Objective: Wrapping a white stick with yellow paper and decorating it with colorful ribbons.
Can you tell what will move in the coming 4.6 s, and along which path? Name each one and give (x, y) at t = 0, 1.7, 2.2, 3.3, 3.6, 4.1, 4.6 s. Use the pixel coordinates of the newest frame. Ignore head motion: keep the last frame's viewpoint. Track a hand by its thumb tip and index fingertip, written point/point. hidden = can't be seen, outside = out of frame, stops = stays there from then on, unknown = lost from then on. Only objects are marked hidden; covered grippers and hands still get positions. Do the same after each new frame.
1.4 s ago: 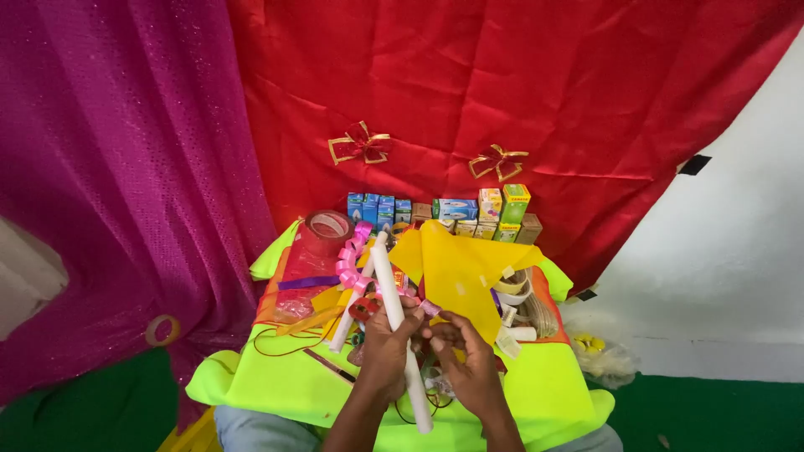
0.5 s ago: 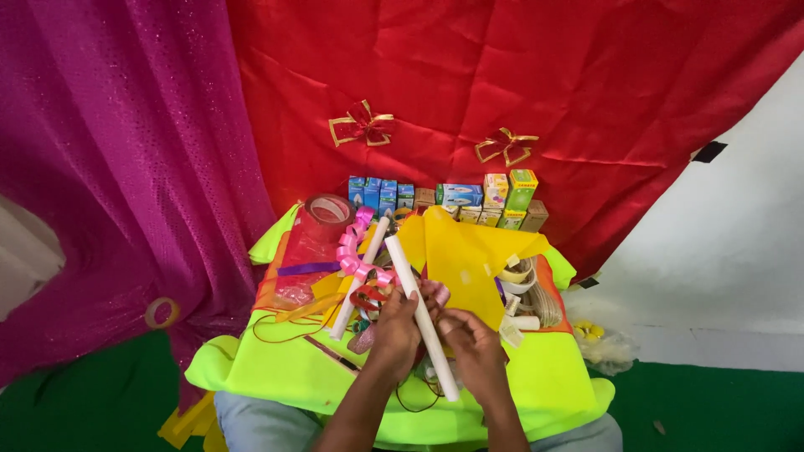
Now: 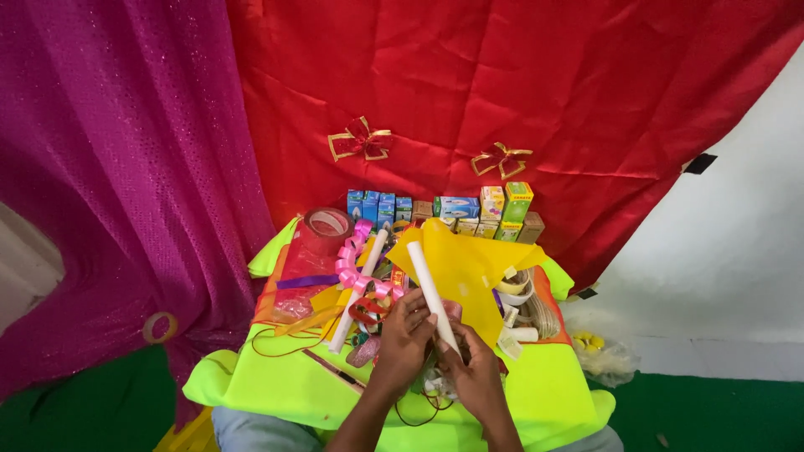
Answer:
white stick: (435, 306) (424, 302) (435, 312) (423, 315) (425, 312) (416, 300) (403, 303)
white stick: (358, 290) (358, 290) (358, 290) (367, 250) (341, 276) (380, 289) (380, 293)
curly pink ribbon: (352, 272) (352, 272) (352, 272) (368, 274) (365, 277) (367, 294) (365, 291)
right hand: (438, 343)/(439, 321) (427, 339)/(429, 321) (436, 344)/(443, 312) (425, 341)/(428, 322) (424, 343)/(429, 319) (406, 340)/(421, 311) (390, 340)/(395, 324)

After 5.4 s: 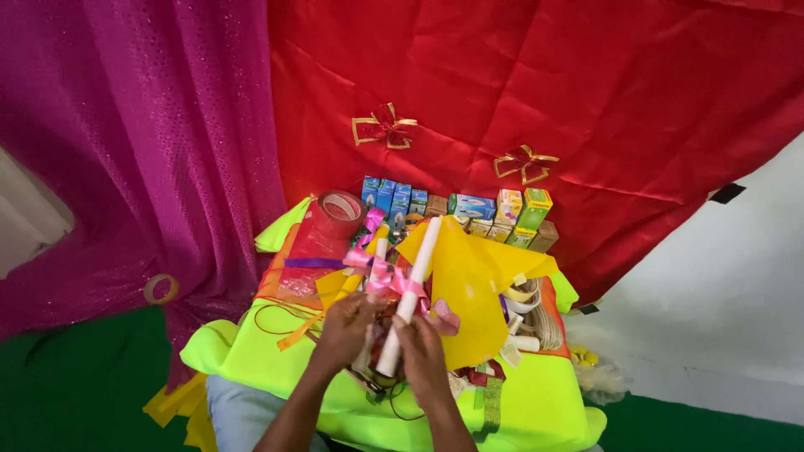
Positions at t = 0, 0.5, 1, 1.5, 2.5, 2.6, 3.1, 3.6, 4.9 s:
white stick: (412, 294) (448, 310) (456, 336) (435, 360) (442, 335) (440, 336) (442, 336) (449, 333) (443, 349)
white stick: (374, 291) (370, 308) (370, 308) (370, 308) (370, 308) (370, 308) (374, 294) (390, 257) (390, 257)
curly pink ribbon: (391, 275) (397, 283) (402, 284) (396, 303) (403, 286) (403, 286) (403, 286) (403, 286) (394, 254)
thin yellow-wrapped stick: (353, 279) (356, 275) (358, 274) (355, 271) (360, 266) (362, 267) (375, 266) (385, 263) (385, 263)
purple ribbon strip: (317, 262) (317, 262) (317, 262) (332, 256) hidden hidden hidden hidden hidden
left hand: (372, 298)/(384, 305) (346, 307)/(334, 296) (348, 310)/(331, 299) (344, 287)/(341, 272) (333, 313)/(331, 296) (336, 313)/(338, 297) (373, 331)/(354, 301) (407, 323)/(374, 347) (380, 241)/(379, 242)
right hand: (396, 322)/(388, 324) (453, 341)/(442, 318) (480, 374)/(457, 355) (459, 388)/(445, 377) (437, 375)/(448, 327) (436, 376)/(447, 328) (438, 373)/(449, 329) (445, 370)/(454, 325) (460, 410)/(462, 369)

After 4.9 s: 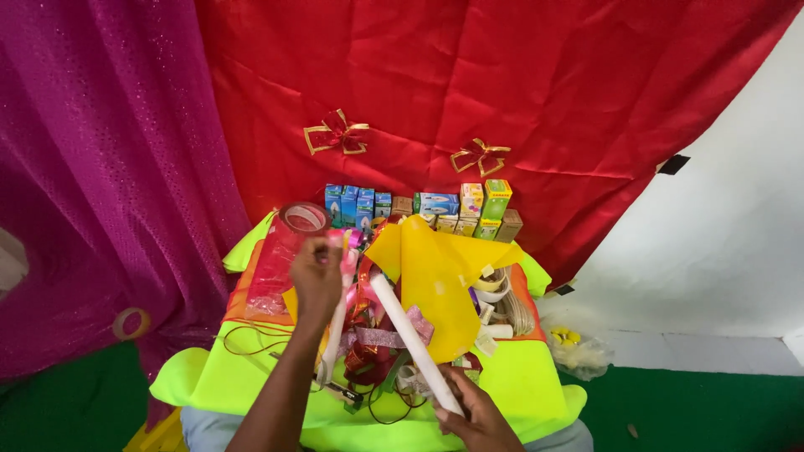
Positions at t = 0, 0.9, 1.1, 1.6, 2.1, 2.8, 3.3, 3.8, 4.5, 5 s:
white stick: (416, 348) (430, 250) (315, 284) (364, 295) (403, 300) (382, 303) (375, 318) (372, 321) hidden hidden
yellow paper sheet: (438, 288) (412, 279) (390, 260) (353, 292) (364, 289) (371, 298) (355, 297) (351, 319) (391, 318) (386, 314)
curly pink ribbon: (344, 260) (293, 287) stops
left hand: (342, 247)/(341, 249) (386, 297)/(389, 282) (362, 279)/(374, 270) (348, 304)/(345, 279) (356, 327)/(354, 283) (329, 290)/(370, 275) (346, 294)/(348, 273) (337, 315)/(336, 291) (390, 334)/(376, 323) (386, 341)/(378, 332)
right hand: (435, 406)/(436, 365) (440, 300)/(450, 299) (375, 323)/(376, 318) (354, 353)/(363, 337) (404, 339)/(409, 312) (380, 344)/(393, 321) (439, 327)/(430, 320) (430, 351)/(430, 322) (400, 366)/(382, 346) (383, 386)/(388, 345)

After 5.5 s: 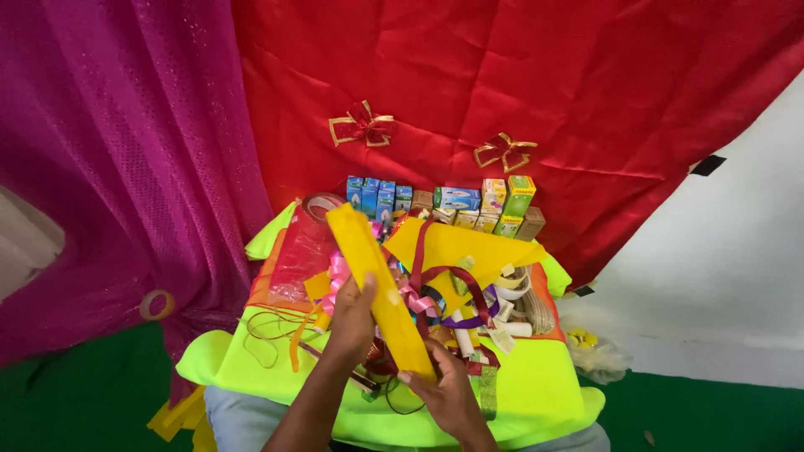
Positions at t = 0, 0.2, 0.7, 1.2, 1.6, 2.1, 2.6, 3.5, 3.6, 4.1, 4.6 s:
white stick: hidden hidden hidden (379, 320) (378, 313) (380, 313) (400, 329) (388, 333) (391, 338) hidden hidden
yellow paper sheet: (382, 293) (378, 300) (364, 303) (364, 301) (365, 303) (363, 300) (364, 298) (364, 304) (367, 308) (356, 297) (342, 291)
left hand: (368, 271)/(384, 268) (367, 270)/(374, 262) (350, 267)/(356, 254) (346, 273)/(345, 255) (343, 281)/(347, 260) (352, 283)/(341, 263) (360, 286)/(347, 266) (359, 285)/(353, 261) (363, 287)/(356, 262) (340, 274)/(327, 255) (326, 272)/(309, 256)
right hand: (400, 369)/(405, 340) (416, 354)/(408, 344) (405, 384)/(404, 354) (432, 348)/(429, 365) (426, 350)/(426, 343) (417, 351)/(424, 344) (416, 348)/(419, 346) (413, 372)/(417, 365) (412, 373)/(420, 374) (440, 353)/(436, 351) (428, 356)/(429, 348)

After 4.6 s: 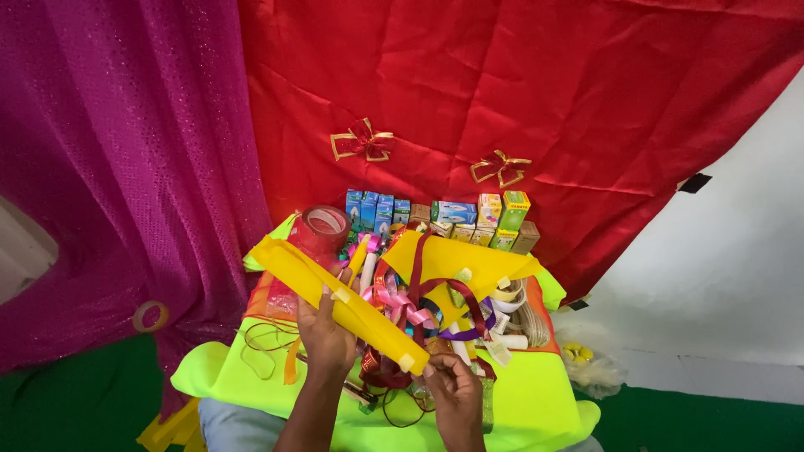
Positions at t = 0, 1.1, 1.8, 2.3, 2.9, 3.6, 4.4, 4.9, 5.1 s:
yellow paper sheet: (342, 304) (368, 307) (379, 324) (371, 330) (319, 349) (341, 341) (323, 368) (361, 328) (420, 298)
curly pink ribbon: (391, 299) (391, 299) (391, 299) (391, 299) (391, 299) (391, 299) (391, 299) (391, 299) (350, 299)
left hand: (328, 285)/(310, 269) (368, 304)/(356, 288) (381, 327)/(354, 302) (368, 332)/(343, 306) (318, 347)/(302, 327) (335, 337)/(315, 316) (318, 350)/(298, 347) (360, 332)/(353, 318) (370, 303)/(358, 279)
right hand: (426, 369)/(428, 361) (438, 368)/(445, 353) (456, 364)/(460, 355) (451, 370)/(459, 356) (408, 386)/(425, 361) (428, 376)/(419, 362) (404, 401)/(405, 375) (436, 396)/(431, 366) (468, 378)/(472, 357)

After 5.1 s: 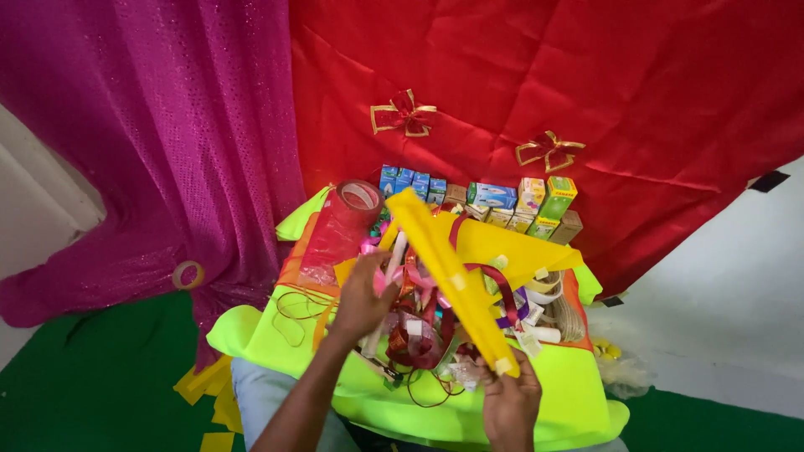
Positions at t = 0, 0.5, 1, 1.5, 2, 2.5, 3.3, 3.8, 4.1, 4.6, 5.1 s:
yellow paper sheet: (452, 281) (485, 274) (488, 275) (481, 275) (487, 276) (484, 277) (453, 280) (406, 289) (396, 293) (397, 310) (459, 293)
curly pink ribbon: (392, 279) (370, 278) (349, 299) stops
thin yellow-wrapped stick: (387, 237) (387, 237) (374, 263) (397, 224) (401, 231) (397, 233) (381, 253) stops
left hand: (403, 282)/(391, 257) (343, 255)/(342, 251) (392, 242)/(387, 237) (402, 230)/(392, 202) (417, 234)/(406, 205) (418, 229)/(408, 207) (448, 290)/(445, 271) (419, 294)/(403, 281) (412, 299)/(395, 285) (416, 311)/(406, 293) (437, 276)/(436, 268)
right hand: (496, 367)/(502, 346) (510, 359)/(514, 345) (512, 358)/(514, 344) (510, 360)/(510, 347) (511, 360)/(513, 348) (508, 359)/(508, 347) (487, 363)/(490, 341) (493, 357)/(481, 334) (481, 362)/(480, 342) (473, 372)/(473, 346) (449, 368)/(449, 347)

